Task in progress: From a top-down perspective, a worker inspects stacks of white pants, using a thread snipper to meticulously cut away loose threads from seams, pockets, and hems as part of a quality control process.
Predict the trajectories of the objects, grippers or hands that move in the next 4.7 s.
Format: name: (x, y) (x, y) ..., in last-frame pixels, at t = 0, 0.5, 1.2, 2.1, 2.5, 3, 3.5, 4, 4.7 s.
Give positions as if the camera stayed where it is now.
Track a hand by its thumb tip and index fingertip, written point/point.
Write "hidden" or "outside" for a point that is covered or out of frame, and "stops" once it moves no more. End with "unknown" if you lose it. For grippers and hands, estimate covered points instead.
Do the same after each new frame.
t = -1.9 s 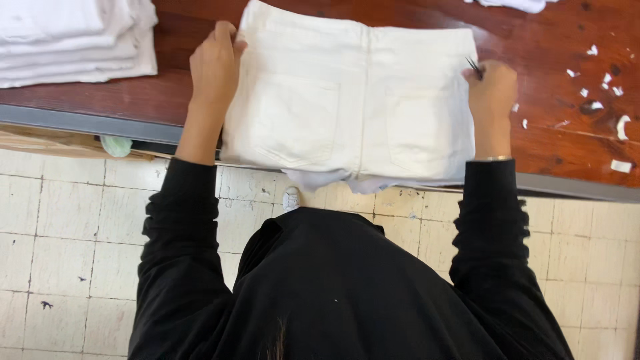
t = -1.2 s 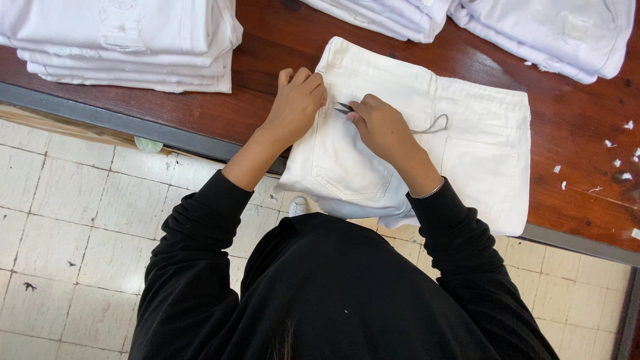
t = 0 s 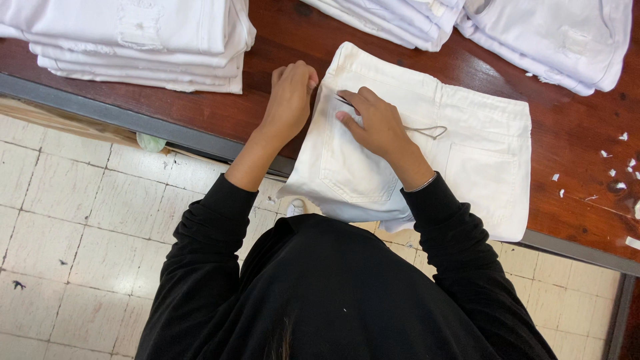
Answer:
cream-white distressed denim shorts: (418, 146) (418, 146) (424, 186) (436, 185) (419, 165) (415, 155) (451, 177) (457, 284) outside
blue thread snipper with string loop: (349, 100) (395, 149) (422, 153) (425, 161) (543, 133) (555, 140) stops
left hand: (313, 86)/(315, 91) (246, 205)/(250, 203) (286, 212)/(261, 215) (291, 204)/(276, 205) (286, 168)/(278, 173) (325, 122)/(326, 114) (326, 182)/(321, 151) (279, 320)/(267, 257) outside/(472, 338)
right hand: (341, 116)/(340, 104) (380, 154)/(376, 152) (418, 150)/(414, 131) (425, 159)/(416, 140) (531, 134)/(538, 122) (505, 129)/(525, 141) (606, 174)/(615, 144) outside outside/(562, 337)

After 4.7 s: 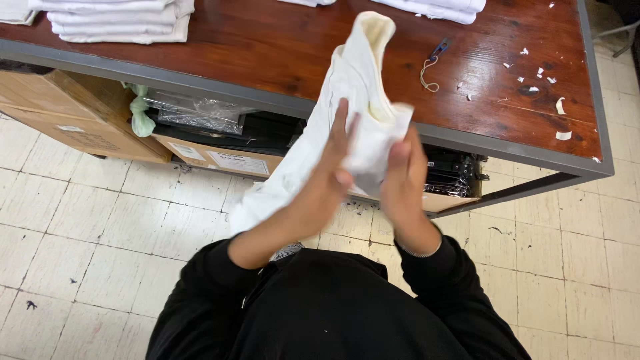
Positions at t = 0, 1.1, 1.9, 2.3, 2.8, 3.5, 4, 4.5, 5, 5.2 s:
cream-white distressed denim shorts: (340, 125) (376, 131) (358, 162) (357, 168) (354, 162) (346, 165) (323, 163) (316, 131) (311, 113) (303, 128)
left hand: (340, 165)/(331, 131) (314, 148)/(300, 126) (374, 169)/(372, 170) (314, 162)/(308, 160) (367, 158)/(362, 165) (254, 126)/(235, 127) (329, 160)/(324, 159) (277, 127)/(276, 132) (305, 133)/(292, 122) (312, 129)/(299, 133)
right hand: (413, 155)/(405, 119) (436, 136)/(483, 103) (385, 155)/(378, 158) (398, 148)/(387, 154) (378, 153)/(372, 153) (385, 141)/(374, 144) (349, 136)/(340, 141) (348, 101)/(340, 109) (340, 95)/(331, 101) (333, 106)/(325, 111)

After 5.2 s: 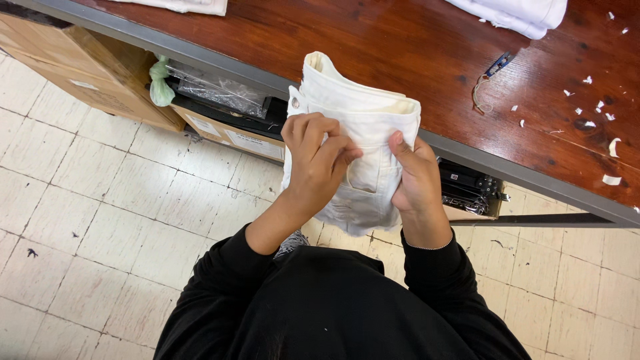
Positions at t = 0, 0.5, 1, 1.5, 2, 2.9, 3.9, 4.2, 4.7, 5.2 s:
cream-white distressed denim shorts: (355, 148) (348, 160) (356, 161) (352, 115) (370, 86) (366, 87) (364, 91) (360, 91) (360, 99) (356, 121)
blue thread snipper with string loop: (497, 66) (497, 66) (497, 66) (497, 66) (497, 66) (414, 79) (435, 67) (467, 82) (472, 85) (472, 85)
left hand: (367, 153)/(350, 153) (347, 154)/(336, 161) (350, 175)/(333, 160) (370, 109)/(359, 110) (409, 63)/(403, 65) (401, 66)/(398, 69) (397, 56)/(394, 62) (278, 104)/(282, 96) (290, 125)/(286, 114) (273, 142)/(279, 138)
right hand: (394, 130)/(380, 130) (386, 144)/(372, 142) (394, 146)/(378, 146) (402, 89)/(384, 94) (466, 54)/(469, 47) (417, 81)/(417, 79) (433, 68)/(432, 65) (467, 90)/(476, 69) (382, 161)/(386, 148) (398, 154)/(403, 151)

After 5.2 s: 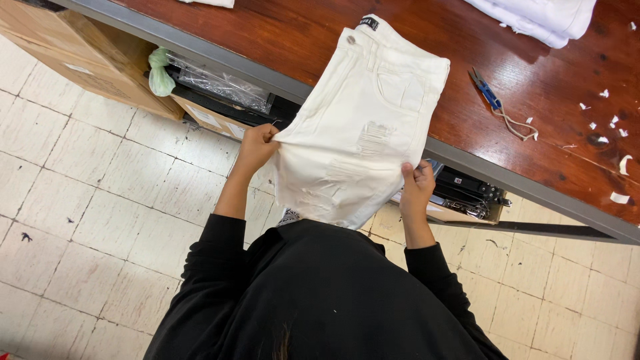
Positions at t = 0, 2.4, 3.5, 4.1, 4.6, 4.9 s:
cream-white distressed denim shorts: (365, 125) outside outside outside outside outside
right hand: (406, 161)/(411, 157) outside outside outside outside outside

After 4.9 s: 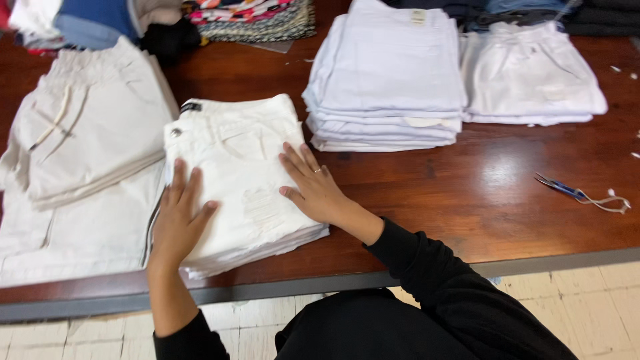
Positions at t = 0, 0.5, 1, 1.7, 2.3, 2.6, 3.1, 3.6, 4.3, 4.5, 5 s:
blue thread snipper with string loop: (561, 187) (561, 187) (561, 187) (561, 187) (561, 187) (561, 187) (554, 186) (548, 184) (567, 175) (538, 199) (531, 204)
bluish-white denim shorts: (392, 58) (378, 58) (428, 212) (426, 254) outside (476, 304) (456, 221) (443, 231) (449, 224) (451, 224) (459, 225)
left hand: (218, 207)/(197, 176) (204, 221)/(215, 212) (459, 249)/(450, 238) (472, 291)/(459, 260) outside outside (377, 219)/(376, 210) (463, 203)/(465, 190) (501, 198)/(500, 196) (504, 200)/(500, 197) (512, 204)/(518, 202)
right hand: (280, 194)/(283, 159) (420, 101)/(413, 90) (493, 267)/(486, 264) (538, 299)/(539, 266) (507, 321)/(495, 303) outside (597, 172)/(598, 172) (564, 198)/(557, 184) (570, 187)/(565, 182) (536, 212)/(530, 197) (515, 200)/(518, 198)

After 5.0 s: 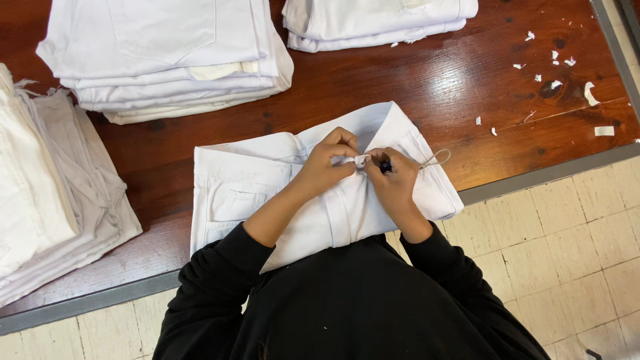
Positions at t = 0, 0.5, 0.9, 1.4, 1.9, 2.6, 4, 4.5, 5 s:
blue thread snipper with string loop: (384, 164) (376, 169) (372, 171) (415, 153) (380, 173) (407, 159) (309, 208) (340, 193) (328, 194)
bluish-white denim shorts: (325, 188) (323, 189) (321, 190) (322, 189) (322, 188) (321, 189) (314, 196) stops
left hand: (357, 170)/(363, 167) (360, 166)/(370, 164) (360, 166)/(368, 166) (359, 167)/(368, 167) (359, 167)/(368, 166) (359, 168)/(368, 167) (286, 203)/(292, 198) (306, 207)/(303, 212) (305, 199)/(303, 201)
right hand: (368, 160)/(368, 160) (379, 174)/(377, 159) (363, 175)/(373, 170) (423, 150)/(405, 159) (368, 174)/(375, 162) (407, 155)/(396, 155) (299, 200)/(312, 210) (312, 194)/(318, 196) (312, 190)/(311, 197)

